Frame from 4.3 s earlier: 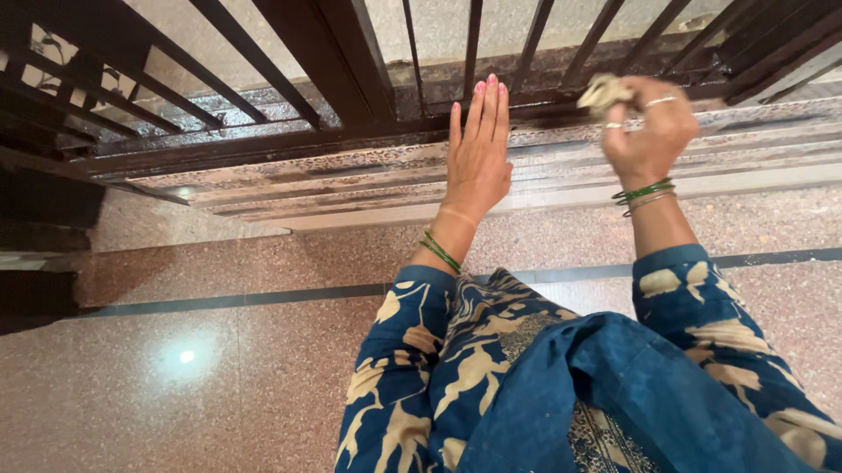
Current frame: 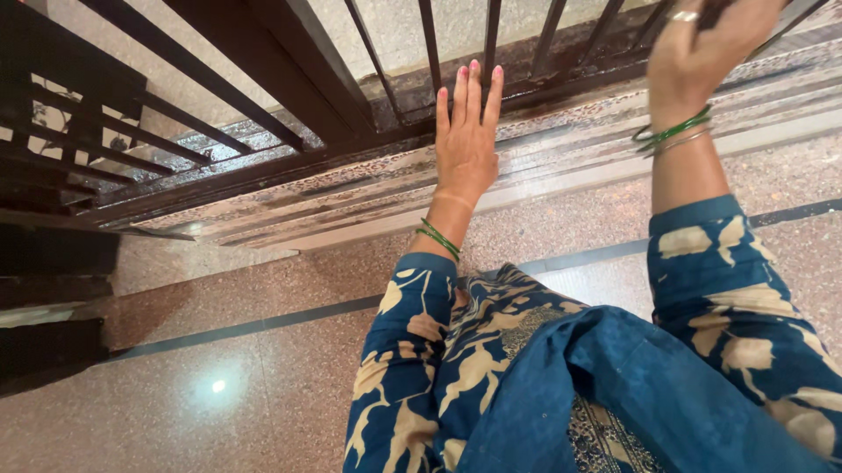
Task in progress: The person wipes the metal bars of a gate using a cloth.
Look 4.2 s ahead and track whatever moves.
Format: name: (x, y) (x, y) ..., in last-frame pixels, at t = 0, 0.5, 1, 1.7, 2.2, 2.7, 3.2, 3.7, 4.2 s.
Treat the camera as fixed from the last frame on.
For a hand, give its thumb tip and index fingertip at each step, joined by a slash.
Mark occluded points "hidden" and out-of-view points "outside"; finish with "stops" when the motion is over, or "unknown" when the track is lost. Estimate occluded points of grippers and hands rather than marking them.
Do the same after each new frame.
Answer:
crumpled beige cloth: hidden hidden (708, 21) (698, 32) (648, 58) (586, 65) (548, 69) (541, 99) (516, 114)
left hand: (472, 141)/(494, 68) (477, 154)/(491, 73) (492, 161)/(496, 74) (506, 167)/(489, 75) (510, 173)/(479, 80) (507, 176)/(479, 79) (508, 177)/(487, 84) (480, 171)/(467, 114) (495, 154)/(484, 105)

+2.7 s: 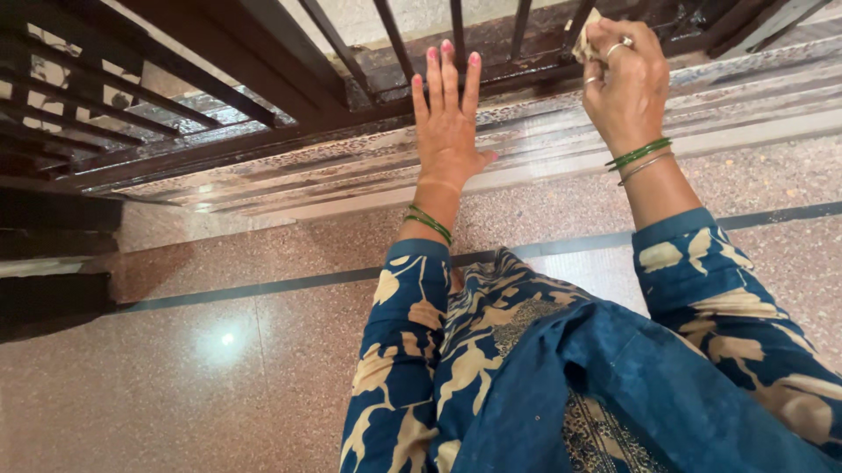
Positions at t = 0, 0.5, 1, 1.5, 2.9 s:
crumpled beige cloth: (588, 39) (545, 42) (535, 76) (506, 91) (477, 89)
left hand: (499, 158)/(472, 50) (500, 159)/(479, 56) (470, 151)/(457, 89) (485, 135)/(473, 80) (467, 161)/(453, 84)
right hand: (600, 66)/(596, 40) (558, 61)/(550, 42) (536, 86)/(535, 67) (514, 105)/(505, 81) (513, 106)/(486, 82)

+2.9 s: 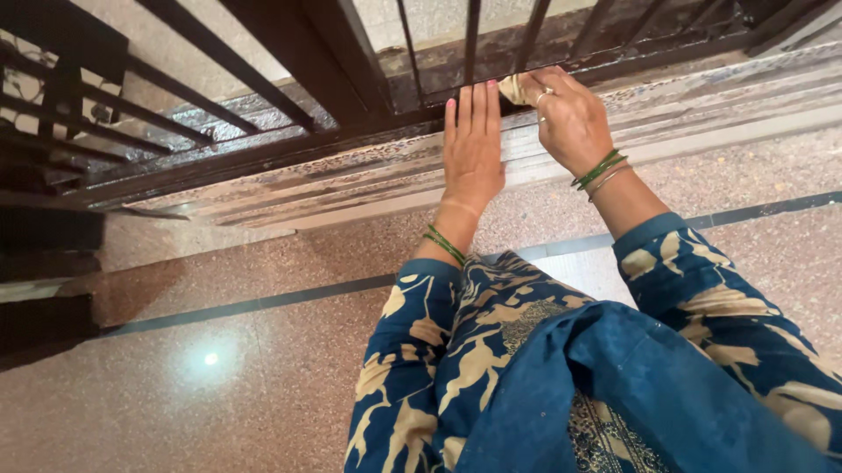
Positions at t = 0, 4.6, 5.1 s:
left hand: (497, 161)/(487, 85) (601, 38)/outside (561, 42)/outside

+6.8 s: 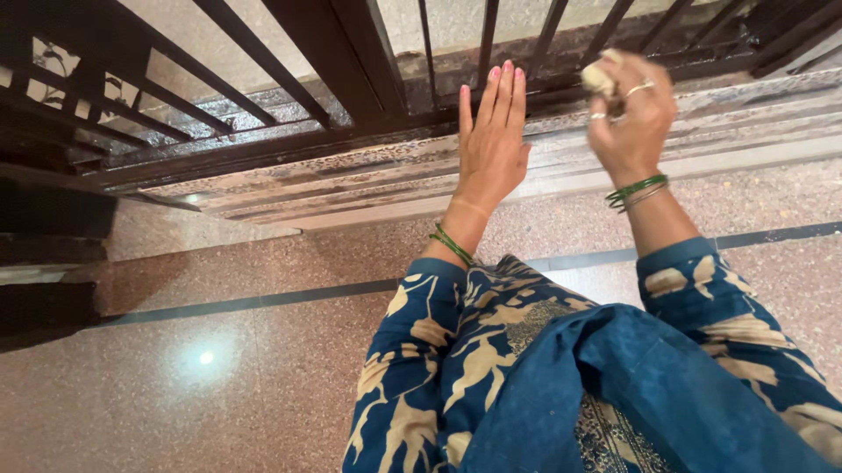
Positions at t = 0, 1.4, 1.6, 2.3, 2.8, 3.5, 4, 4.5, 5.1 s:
crumpled beige cloth: (600, 78) (685, 41) (681, 41) (647, 43) hidden hidden hidden outside outside
left hand: (524, 138)/(517, 72) (538, 127)/(557, 57) (536, 130)/(555, 64) (540, 151)/(551, 65) (541, 158)/(563, 73) (616, 87)/outside (670, 50)/outside (630, 28)/outside (571, 6)/outside
right hand: (598, 88)/(593, 60) (685, 59)/(681, 27) (698, 60)/(688, 22) (666, 47)/(659, 9) unknown

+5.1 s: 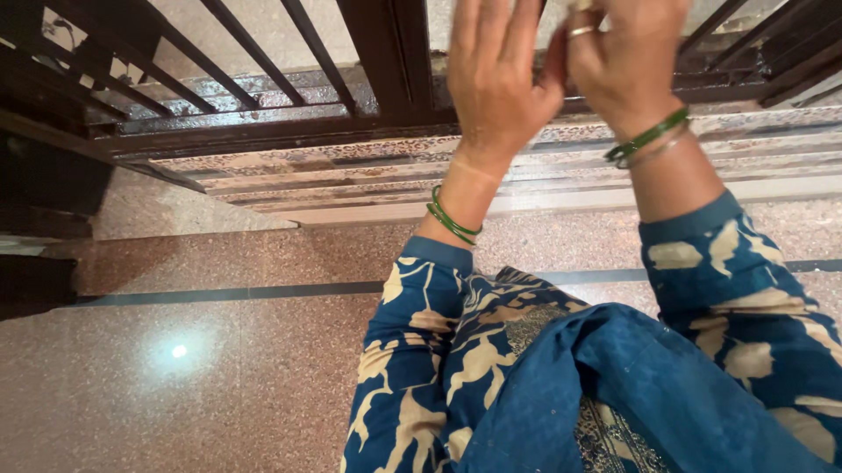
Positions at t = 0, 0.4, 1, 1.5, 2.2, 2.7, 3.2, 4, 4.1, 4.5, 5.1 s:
crumpled beige cloth: (583, 7) (536, 64) (565, 104) (613, 96) (681, 67) (722, 48) (711, 81) (627, 84) (628, 81) (602, 89) (567, 102)
left hand: (559, 27)/outside (511, 67)/(510, 21) (481, 134)/(490, 65) (501, 152)/(485, 71) (523, 156)/(539, 76) (539, 172)/(530, 74) (546, 157)/(534, 74) (545, 144)/(556, 86) (540, 138)/(552, 84) (535, 144)/(533, 89) (521, 148)/(514, 94)
right hand: (600, 8)/(590, 12) (561, 83)/(549, 23) (564, 106)/(551, 83) (616, 100)/(603, 76) (680, 80)/(683, 60) (711, 70)/(723, 48) (702, 89)/(707, 81) (637, 95)/(632, 82) (635, 93)/(630, 82) (613, 105)/(604, 88) (586, 115)/(571, 93)

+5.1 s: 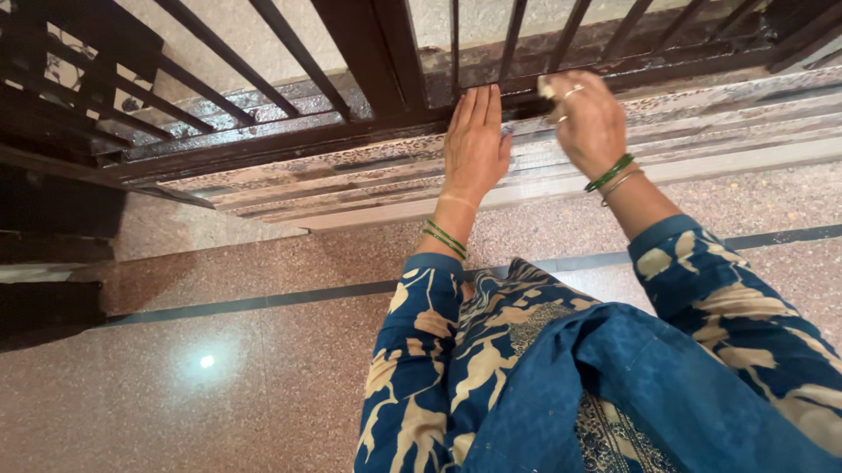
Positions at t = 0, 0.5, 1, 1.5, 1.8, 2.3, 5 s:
crumpled beige cloth: (546, 89) (511, 93) (559, 74) (577, 46) (617, 56) (662, 49) hidden
left hand: (505, 139)/(491, 85) (497, 158)/(498, 88) (498, 168)/(493, 88) (501, 173)/(488, 86) (510, 156)/(488, 84) (525, 145)/(528, 51) (583, 92)/(585, 2)
right hand: (567, 101)/(549, 79) (528, 106)/(508, 85) (590, 79)/(571, 44) (578, 79)/(568, 62) (631, 55)/(623, 49) (671, 50)/(667, 26) outside

